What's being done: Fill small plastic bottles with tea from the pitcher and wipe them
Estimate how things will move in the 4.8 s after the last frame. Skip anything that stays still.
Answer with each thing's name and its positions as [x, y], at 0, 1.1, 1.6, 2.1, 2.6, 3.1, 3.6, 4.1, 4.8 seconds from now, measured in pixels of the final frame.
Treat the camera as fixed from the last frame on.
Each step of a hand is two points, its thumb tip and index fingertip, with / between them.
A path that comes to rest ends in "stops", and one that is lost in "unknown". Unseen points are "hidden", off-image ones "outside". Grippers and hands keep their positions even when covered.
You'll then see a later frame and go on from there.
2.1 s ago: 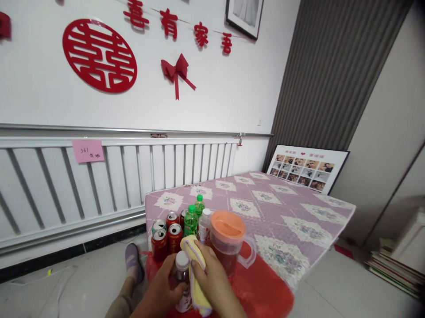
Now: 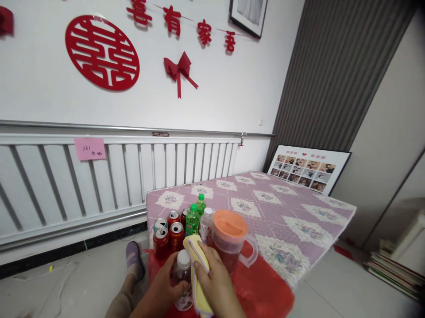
yellow cloth: [198, 272] [199, 275] [198, 266] [204, 285] [206, 286] [201, 272] [200, 291] [202, 284] [197, 269]
left hand: [183, 286]/[187, 253] [184, 277]/[182, 254] [180, 282]/[189, 255] [184, 281]/[185, 253] [182, 287]/[188, 256] [180, 289]/[190, 258] [178, 290]/[189, 256] [185, 282]/[178, 259] [180, 291]/[189, 257]
right hand: [199, 263]/[196, 242] [200, 265]/[197, 244] [195, 250]/[188, 239] [200, 266]/[194, 248] [199, 268]/[189, 253] [199, 256]/[195, 238] [198, 284]/[195, 265] [204, 281]/[203, 261] [195, 256]/[190, 239]

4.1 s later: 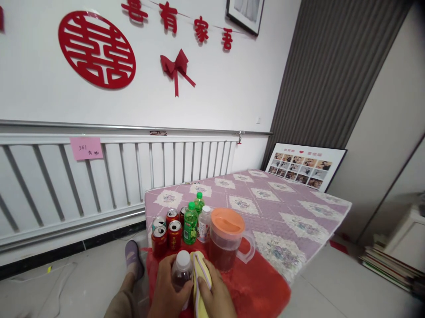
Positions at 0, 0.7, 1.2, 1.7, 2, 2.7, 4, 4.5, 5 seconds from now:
yellow cloth: [200, 281] [195, 266] [202, 289] [198, 275] [203, 280] [186, 255] [204, 293] [198, 275] [195, 266]
left hand: [183, 279]/[176, 257] [178, 287]/[187, 255] [175, 289]/[189, 256] [175, 289]/[187, 254] [177, 290]/[185, 255] stops
right hand: [202, 277]/[201, 258] [193, 253]/[188, 236] [191, 266]/[185, 257] [196, 260]/[193, 244] [205, 271]/[203, 255] [186, 247]/[181, 233] [197, 272]/[189, 264] [198, 262]/[193, 243] [190, 251]/[185, 239]

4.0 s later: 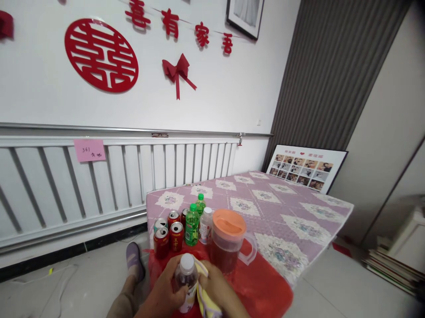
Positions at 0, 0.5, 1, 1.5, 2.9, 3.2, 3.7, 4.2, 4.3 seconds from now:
yellow cloth: [207, 294] [200, 276] [197, 266] [205, 289] [200, 289] [201, 284] [198, 289] [199, 278] [199, 279]
left hand: [181, 292]/[188, 257] [183, 291]/[187, 258] [182, 291]/[186, 258] [181, 291]/[185, 257] [182, 282]/[180, 254] [181, 281]/[185, 253] [181, 281]/[181, 250] [183, 286]/[186, 256] [182, 286]/[186, 255]
right hand: [199, 273]/[191, 265] [200, 262]/[195, 244] [192, 252]/[187, 240] [204, 294]/[203, 273] [202, 289]/[199, 264] [203, 281]/[201, 259] [200, 286]/[196, 262] [200, 266]/[195, 246] [201, 267]/[196, 247]

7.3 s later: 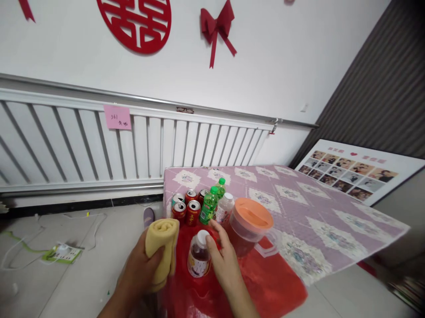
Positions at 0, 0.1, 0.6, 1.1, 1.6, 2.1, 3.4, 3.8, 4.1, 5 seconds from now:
small white-capped tea bottle: [199, 254] [198, 254] [199, 251] [202, 252] [201, 252] [204, 254] [209, 255] stops
yellow cloth: [162, 249] [171, 246] [183, 259] [189, 254] [182, 249] [183, 261] [189, 264] [194, 253] [189, 255] [195, 241]
left hand: [161, 243]/[157, 227] [167, 244]/[166, 223] [171, 266]/[184, 244] [180, 262]/[189, 234] [173, 255]/[182, 231] [177, 264]/[191, 245] [179, 266]/[192, 246] [187, 258]/[198, 235] [182, 259]/[194, 241] [188, 248]/[197, 226]
right hand: [208, 233]/[209, 221] [203, 231]/[200, 223] [206, 232]/[200, 224] [205, 232]/[201, 230] [206, 232]/[200, 225] [210, 233]/[203, 222] [208, 238]/[210, 224] [209, 239]/[218, 217] [209, 239]/[219, 217] [202, 256]/[212, 235]

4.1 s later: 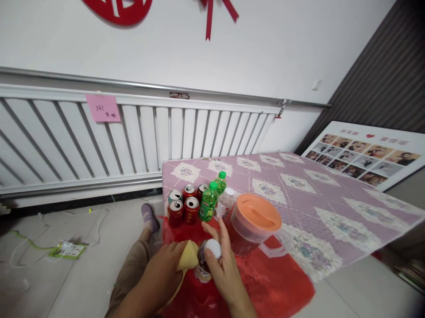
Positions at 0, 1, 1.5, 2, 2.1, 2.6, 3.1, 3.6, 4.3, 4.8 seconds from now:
small white-capped tea bottle: [207, 261] [211, 255] [212, 256] [217, 263] [219, 265] [218, 255] [219, 256] [217, 258] stops
yellow cloth: [186, 261] [191, 245] [188, 257] [214, 252] [211, 243] [192, 252] [189, 269] [193, 249] [190, 256] [189, 256]
left hand: [178, 265]/[191, 244] [184, 254]/[194, 229] [180, 261]/[194, 243] [197, 251]/[217, 239] [194, 246]/[214, 230] [187, 259]/[200, 237] [178, 280]/[195, 257] [189, 254]/[200, 233] [184, 265]/[196, 239] [185, 259]/[197, 241]
right hand: [207, 245]/[219, 218] [200, 261]/[211, 237] [199, 266]/[209, 239] unknown

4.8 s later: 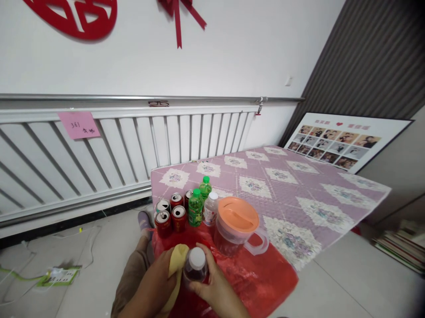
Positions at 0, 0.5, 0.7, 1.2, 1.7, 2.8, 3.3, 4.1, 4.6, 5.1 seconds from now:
yellow cloth: [177, 267] [172, 282] [173, 264] [178, 261] [178, 264] [162, 270] [199, 292] [214, 248] [205, 279] hidden
left hand: [172, 270]/[184, 250] [163, 298]/[178, 264] [164, 280]/[176, 248] [173, 263]/[186, 241] [168, 277]/[182, 245] [159, 262]/[157, 237] [197, 303]/[196, 263] [194, 265]/[196, 242] [189, 264]/[196, 241] [187, 263]/[194, 237]
right hand: [193, 287]/[196, 245] [196, 285]/[191, 246] [195, 283]/[196, 241] [192, 274]/[199, 243] [189, 282]/[192, 244] [193, 283]/[204, 240] unknown

